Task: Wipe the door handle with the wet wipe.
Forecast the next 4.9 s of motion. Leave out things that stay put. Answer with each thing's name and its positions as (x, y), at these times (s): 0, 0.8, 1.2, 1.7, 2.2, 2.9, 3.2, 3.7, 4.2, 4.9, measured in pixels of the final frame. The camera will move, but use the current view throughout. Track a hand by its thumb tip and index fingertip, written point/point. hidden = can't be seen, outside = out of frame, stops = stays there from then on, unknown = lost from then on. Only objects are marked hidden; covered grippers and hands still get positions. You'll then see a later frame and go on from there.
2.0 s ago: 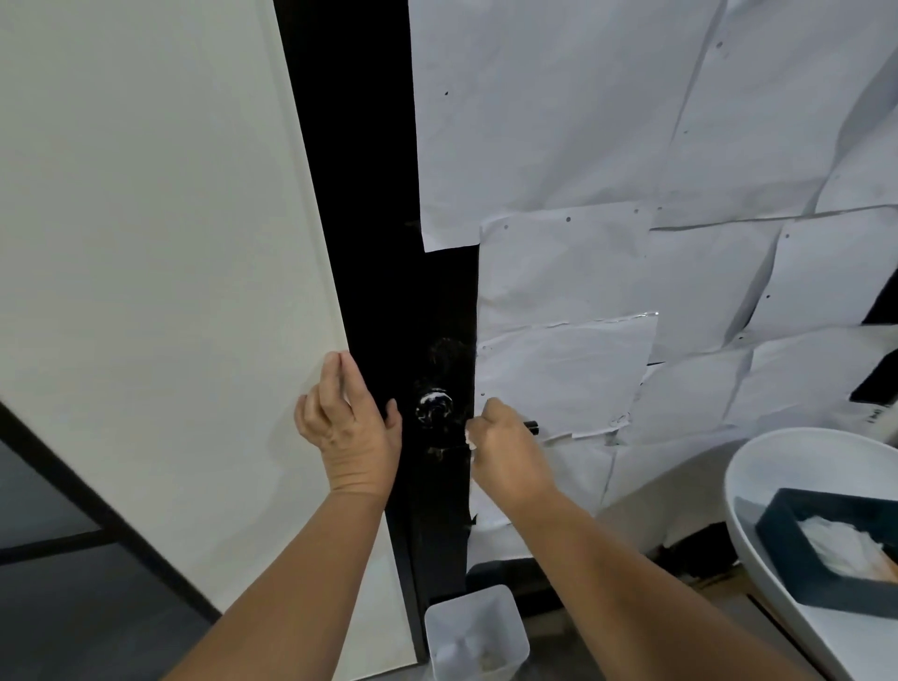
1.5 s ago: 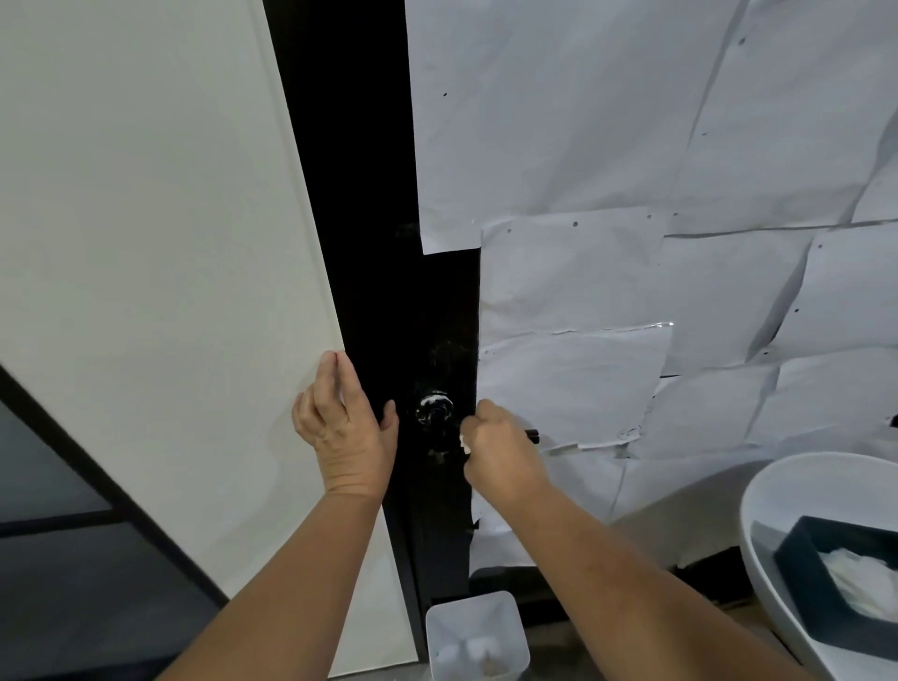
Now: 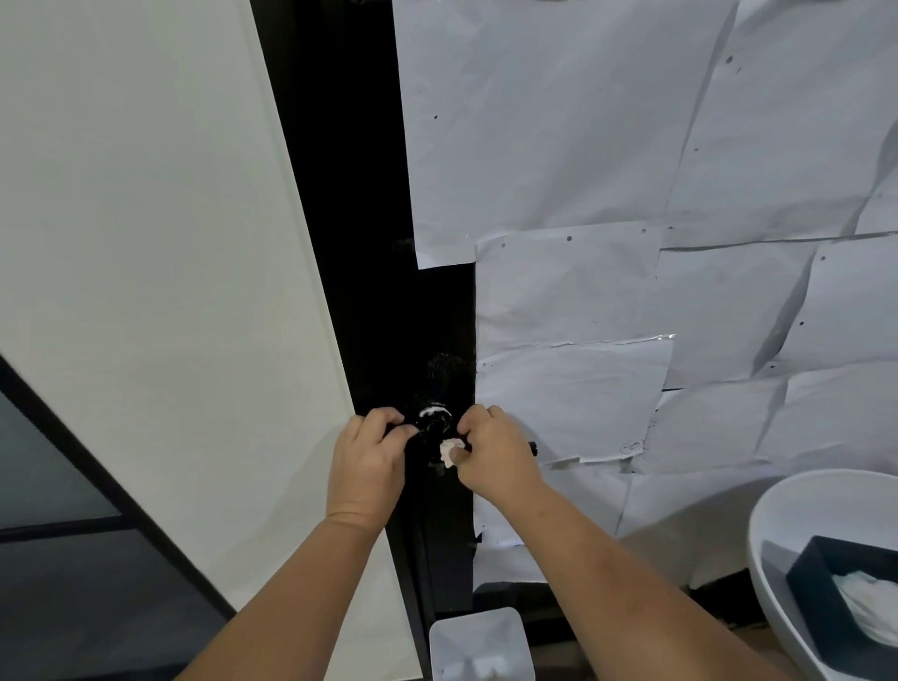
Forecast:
crumpled white wet wipe: (450, 451) (450, 449) (448, 448) (447, 436) (437, 425) (432, 425) (432, 427) (435, 427) (435, 430) (426, 425)
left hand: (392, 446)/(407, 428) (440, 453)/(438, 446) (423, 451)/(425, 452) (438, 437)/(439, 441) (444, 434)/(428, 445) (432, 428)/(446, 436) (434, 426)/(430, 451) (433, 425)/(452, 434) (445, 438)/(438, 451) (425, 426)/(423, 428)
right hand: (459, 447)/(459, 431) (467, 446)/(460, 447) (479, 445)/(466, 439) (494, 446)/(473, 444) (493, 448)/(475, 443) (493, 450)/(475, 441) (491, 448)/(473, 441) (485, 446)/(471, 443) (490, 448)/(480, 450) (495, 452)/(477, 444)

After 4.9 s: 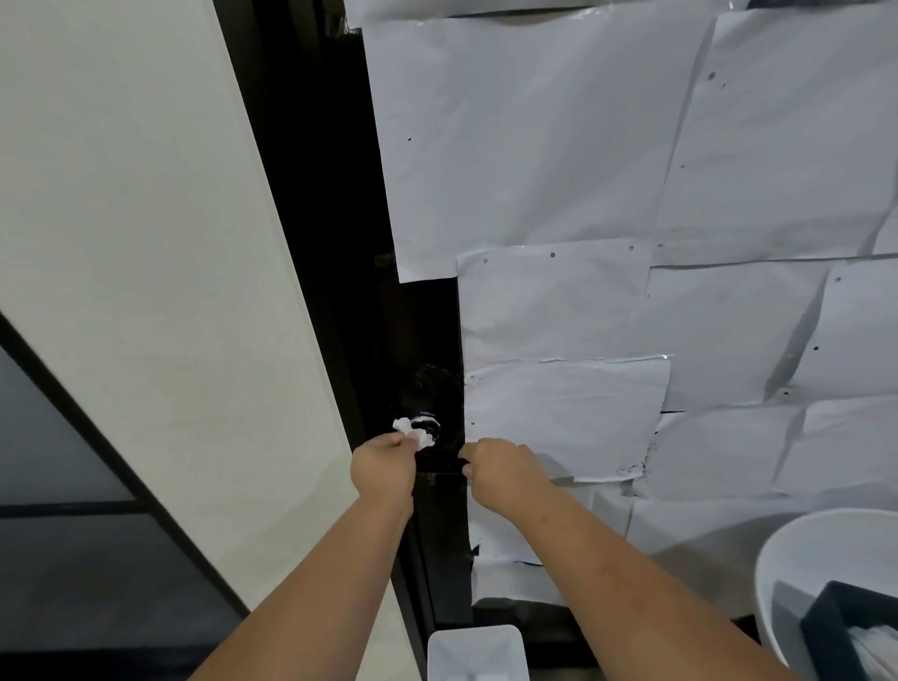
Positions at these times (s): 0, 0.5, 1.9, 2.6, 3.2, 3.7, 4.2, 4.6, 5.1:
crumpled white wet wipe: (414, 434) (417, 424) (419, 422) (450, 426) (452, 424) (424, 414) (407, 422) (437, 449) (403, 442)
left hand: (413, 435)/(411, 436) (410, 429)/(407, 439) (408, 439)/(407, 442) (421, 460)/(434, 440) (419, 461)/(426, 448) (418, 447)/(412, 443) (403, 413)/(407, 455) (416, 441)/(425, 443) (400, 443)/(399, 438)

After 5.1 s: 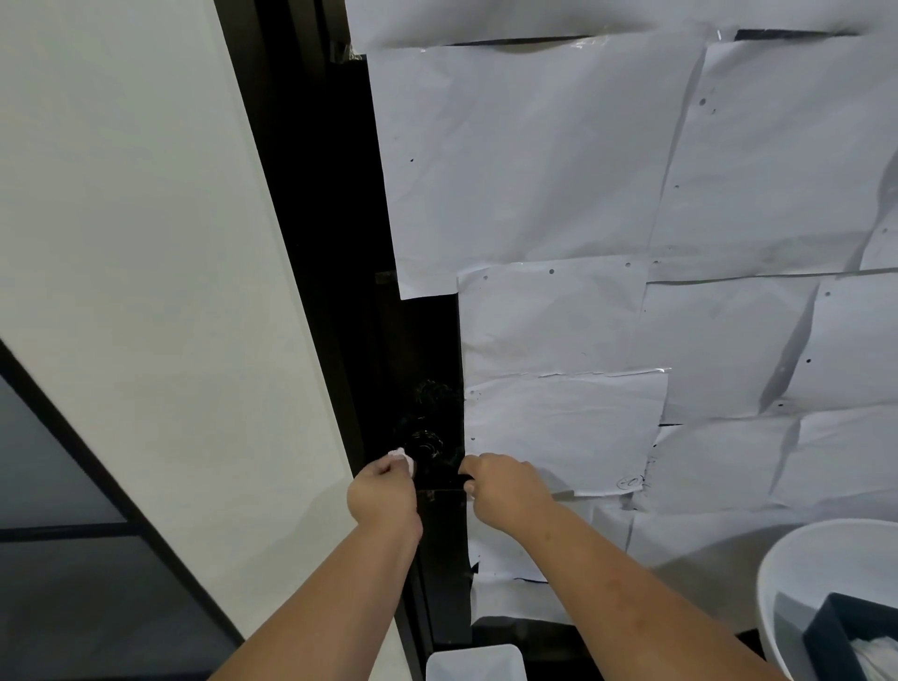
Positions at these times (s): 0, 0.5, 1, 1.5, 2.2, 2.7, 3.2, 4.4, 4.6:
crumpled white wet wipe: (403, 459) (408, 444) (417, 432) (433, 438) (411, 437) (444, 463) (441, 465) (441, 440) (442, 451)
left hand: (400, 460)/(398, 455) (405, 450)/(398, 441) (409, 441)/(410, 432) (406, 473)/(428, 437) (408, 453)/(402, 433) (416, 452)/(429, 454) (415, 462)/(429, 462) (428, 445)/(433, 438) (421, 468)/(443, 447)
right hand: (477, 482)/(460, 468) (477, 480)/(460, 465) (476, 478)/(460, 464) (473, 478)/(460, 465) (474, 478)/(460, 465) (471, 477)/(461, 467) (472, 480)/(464, 471) (470, 478)/(488, 484) (470, 479)/(489, 486)

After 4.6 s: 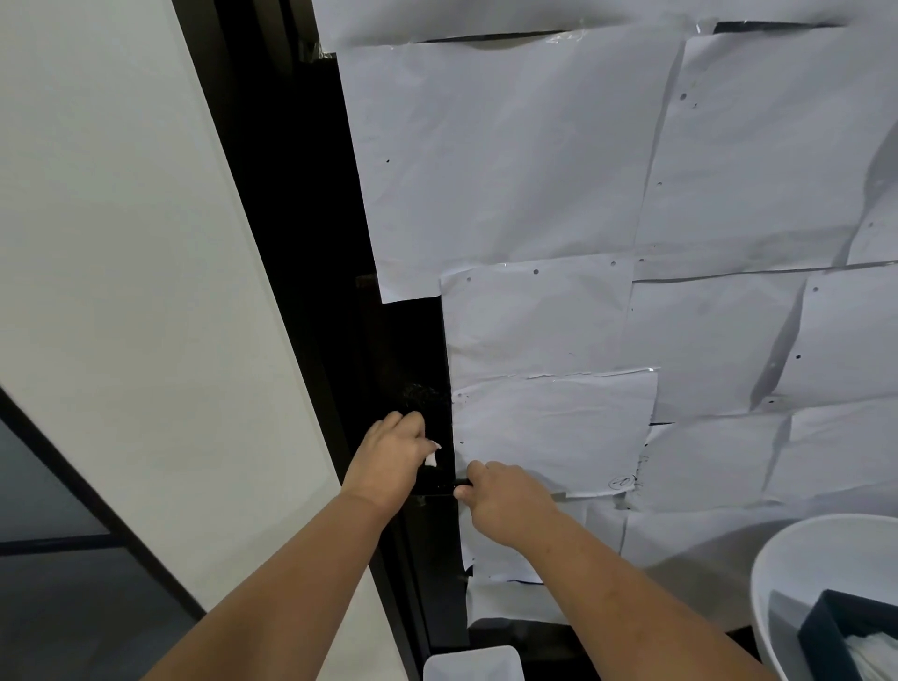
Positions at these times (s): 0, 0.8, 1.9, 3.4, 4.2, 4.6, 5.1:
crumpled white wet wipe: (431, 455) (426, 451) (409, 441) (410, 446) (444, 464) (396, 461) (403, 446)
left hand: (410, 473)/(432, 451) (426, 447)/(409, 428) (401, 447)/(401, 445) (402, 474)/(405, 439) (419, 461)/(432, 464) (397, 467)/(394, 461) (396, 451)/(392, 442)

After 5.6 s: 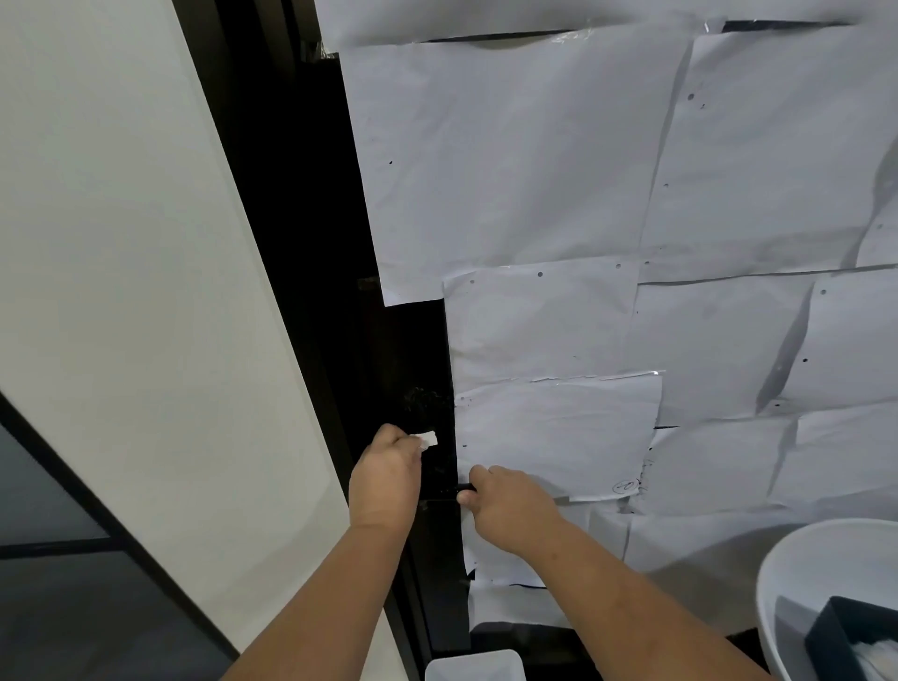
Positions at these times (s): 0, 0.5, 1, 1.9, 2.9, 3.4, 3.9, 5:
crumpled white wet wipe: (425, 440) (435, 451) (422, 456) (420, 462) (407, 422) (400, 400) (425, 435) (444, 433)
left hand: (415, 461)/(417, 453) (411, 469)/(430, 452) (409, 471)/(416, 454) (412, 460)/(409, 463) (368, 468)/(389, 451) (390, 409)/(394, 404) (414, 450)/(419, 439) (434, 442)/(436, 436)

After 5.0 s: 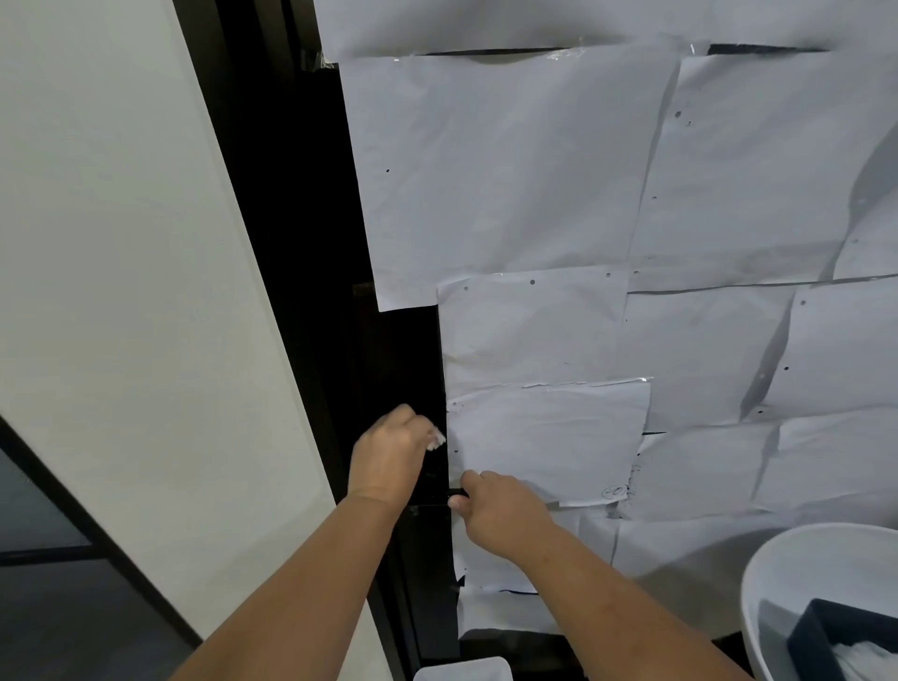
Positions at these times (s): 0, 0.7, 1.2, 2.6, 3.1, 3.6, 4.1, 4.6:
crumpled white wet wipe: (435, 438) (403, 466) (416, 479) (426, 481) (437, 468) (430, 478) (386, 475) (392, 442)
left hand: (425, 448)/(427, 441) (388, 476)/(395, 465) (406, 499)/(396, 485) (414, 485)/(412, 481) (437, 467)/(428, 472) (424, 480)/(415, 482) (395, 479)/(388, 481) (387, 443)/(386, 443)

